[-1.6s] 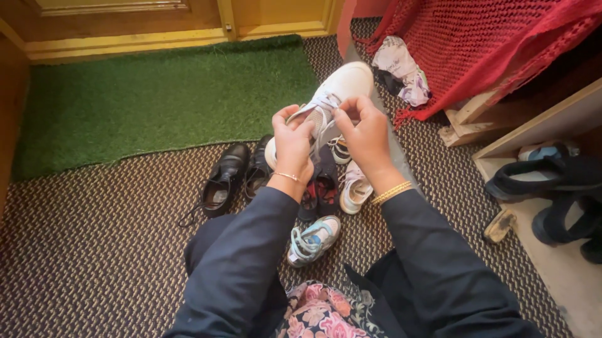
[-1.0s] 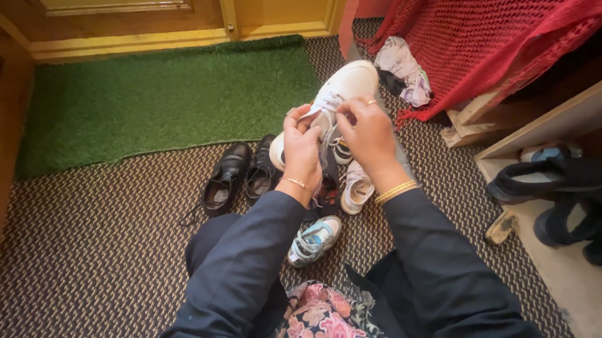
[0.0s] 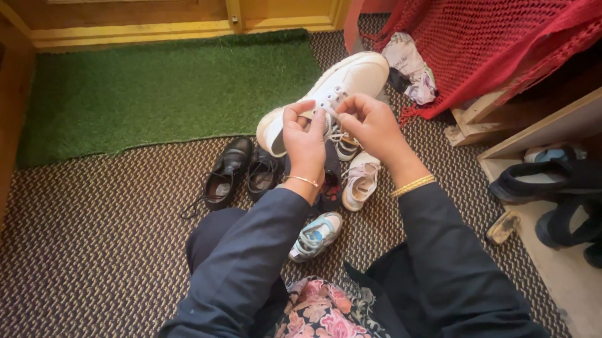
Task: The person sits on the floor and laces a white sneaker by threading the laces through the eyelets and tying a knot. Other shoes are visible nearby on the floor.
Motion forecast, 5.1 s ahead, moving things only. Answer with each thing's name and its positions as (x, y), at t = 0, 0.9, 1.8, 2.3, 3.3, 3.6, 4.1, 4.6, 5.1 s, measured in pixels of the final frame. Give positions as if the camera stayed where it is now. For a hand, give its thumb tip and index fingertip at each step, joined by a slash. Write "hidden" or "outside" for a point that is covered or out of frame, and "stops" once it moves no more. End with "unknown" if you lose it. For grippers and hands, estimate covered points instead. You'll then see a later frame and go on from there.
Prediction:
white sneaker: (325, 96) (327, 110) (330, 125) (326, 97) (326, 94) (320, 90) (319, 87) (315, 81) (339, 86)
white shoelace: (334, 111) (338, 123) (331, 144) (326, 110) (325, 103) (319, 108) (321, 103) (316, 104) (342, 98)
left hand: (322, 112)/(312, 105) (332, 117)/(326, 115) (322, 115)/(322, 115) (314, 103)/(302, 103) (306, 102)/(297, 105) (303, 101)/(293, 102) (312, 103)/(294, 96) (292, 96)/(286, 90) (334, 122)/(315, 85)
right hand: (337, 118)/(339, 115) (343, 118)/(345, 118) (339, 127)/(335, 120) (331, 122)/(329, 112) (329, 122)/(334, 121) (321, 141)/(325, 140) (322, 141)/(325, 142) (330, 127)/(333, 135) (344, 119)/(341, 132)

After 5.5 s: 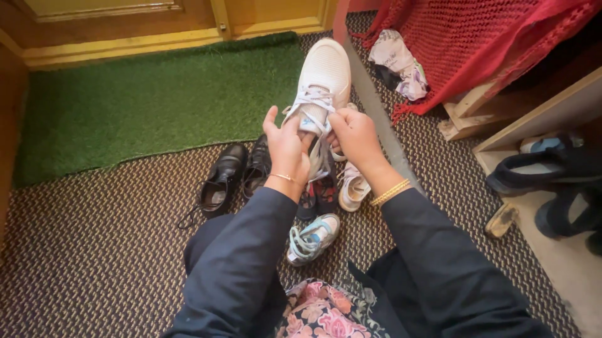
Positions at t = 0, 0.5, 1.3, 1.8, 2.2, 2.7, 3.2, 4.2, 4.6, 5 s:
white sneaker: (318, 99) (317, 80) (300, 80) (292, 70) (297, 70) (282, 75) (281, 76) (284, 75) (294, 78) (295, 90)
white shoelace: (316, 103) (317, 90) (302, 92) (296, 99) (301, 93) (295, 93) (289, 98) (300, 93) (307, 93) (316, 110)
left hand: (296, 118)/(275, 106) (318, 122)/(321, 116) (280, 105)/(299, 93) (264, 100)/(284, 83) (272, 102)/(292, 83) (276, 103)/(291, 86) (292, 101)/(282, 86) (301, 115)/(299, 95) (318, 120)/(317, 102) (300, 112)/(312, 95)
right hand: (333, 116)/(329, 131) (334, 108)/(337, 115) (302, 121)/(308, 119) (315, 130)/(316, 136) (311, 124)/(321, 128) (310, 131)/(317, 130) (306, 149)/(314, 145) (325, 110)/(322, 118) (330, 96)/(316, 104) (330, 94)/(321, 84)

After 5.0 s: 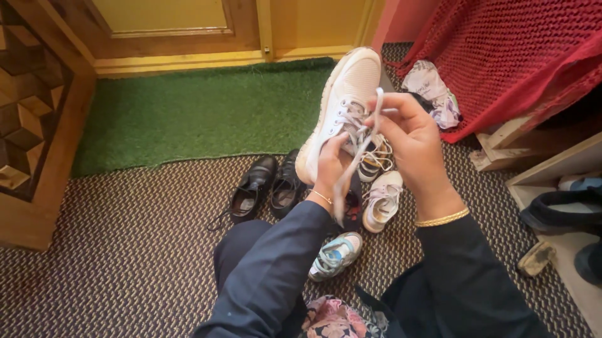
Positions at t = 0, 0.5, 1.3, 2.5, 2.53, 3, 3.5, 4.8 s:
white sneaker: (340, 111) (347, 106) (350, 118) (331, 123) (331, 123) (324, 123) (326, 120) (325, 114)
white shoelace: (363, 131) (358, 127) (385, 124) (423, 102) (424, 103) (346, 128) (338, 124) (349, 122)
left hand: (344, 131)/(356, 117) (344, 132)/(356, 122) (369, 146)/(366, 136) (344, 132)/(346, 126) (344, 131)/(346, 126) (341, 130)/(345, 127) (339, 128)/(342, 124) (349, 145)/(353, 136)
right hand: (379, 117)/(371, 108) (358, 139)/(361, 136) (387, 96)/(369, 112) (569, 52)/(565, 48) (568, 53)/(567, 47) (373, 121)/(364, 129) (344, 138)/(347, 133) (346, 135)/(352, 128)

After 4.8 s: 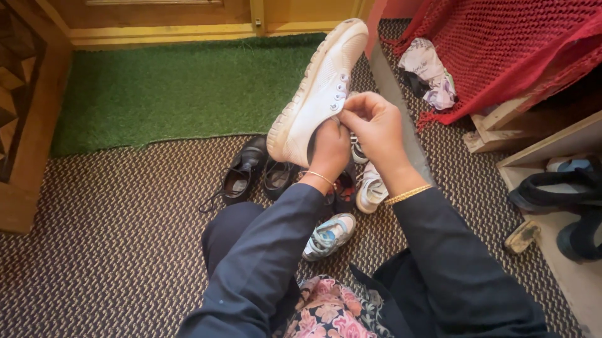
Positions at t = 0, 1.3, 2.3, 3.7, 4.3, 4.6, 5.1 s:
white sneaker: (318, 90) (321, 91) (328, 73) (280, 66) (276, 68) (286, 68) (306, 53)
white shoelace: (344, 98) (301, 144) (315, 89) (333, 90) (332, 113) (298, 92) (316, 86)
left hand: (343, 123)/(347, 114) (336, 105)/(339, 99) (317, 100)/(327, 88) (279, 85)/(274, 69) (270, 87)/(274, 71) (270, 89)/(287, 70) (295, 86)/(307, 73)
right hand: (340, 112)/(347, 104) (232, 318)/(223, 307) (334, 125)/(347, 118) (449, 79)/(441, 83) (472, 90)/(462, 97) (325, 115)/(316, 108) (332, 108)/(340, 110)

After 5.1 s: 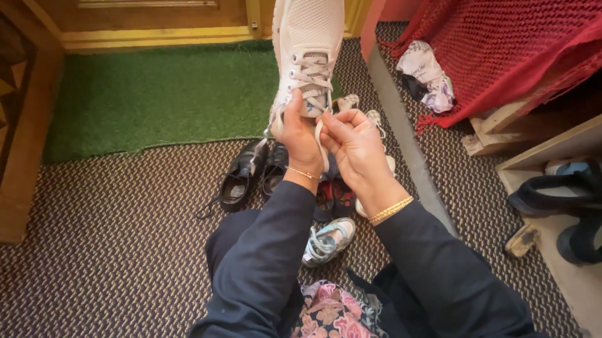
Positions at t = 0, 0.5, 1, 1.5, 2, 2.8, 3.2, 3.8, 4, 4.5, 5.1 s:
white sneaker: (305, 61) (316, 67) (343, 82) (354, 86) (340, 81) (301, 63) (337, 72) (343, 79) (346, 80) (367, 72) (353, 93)
white shoelace: (315, 94) (331, 99) (363, 108) (365, 129) (361, 119) (359, 99) (334, 87) (343, 94) (346, 96) (356, 93) (352, 97)
left hand: (293, 94)/(306, 81) (316, 102)/(329, 89) (356, 134)/(358, 114) (362, 138)/(368, 122) (352, 129)/(361, 115) (284, 96)/(294, 75) (307, 99)/(328, 80) (331, 109)/(345, 91) (319, 98)/(345, 80) (301, 88)/(363, 80) (323, 98)/(363, 89)
right hand: (331, 117)/(340, 118) (345, 115)/(356, 118) (365, 114)/(373, 122) (361, 115)/(351, 110) (377, 109)/(361, 102) (517, 99)/(508, 95) (359, 115)/(360, 107) (353, 122)/(364, 112) (358, 124)/(367, 114) (351, 130)/(369, 110) (350, 125)/(367, 101)

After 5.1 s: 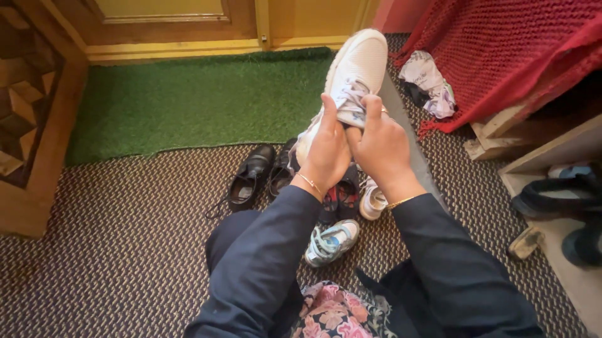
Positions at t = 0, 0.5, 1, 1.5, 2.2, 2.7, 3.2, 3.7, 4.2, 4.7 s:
white sneaker: (350, 89) (375, 104) (398, 136) (369, 200) (368, 196) (354, 203) stops
white shoelace: (352, 96) (369, 110) (365, 159) (365, 200) (364, 197) (353, 200) (352, 197) (370, 184) stops
left hand: (324, 96)/(361, 88) (333, 100)/(380, 107) (382, 129)/(404, 129) (359, 207)/(364, 202) (354, 207)/(365, 210) (337, 202)/(331, 203) (323, 186)/(327, 180) (412, 152)/(411, 143) (355, 208)/(357, 196) (350, 205)/(352, 194)
right hand: (350, 123)/(365, 99) (387, 135)/(389, 119) (400, 142)/(405, 143) (381, 213)/(382, 197) (373, 215)/(379, 196) (379, 209)/(382, 208) (375, 193)/(374, 191) (368, 183)/(365, 184) (382, 174)/(379, 173) (400, 163)/(395, 170)

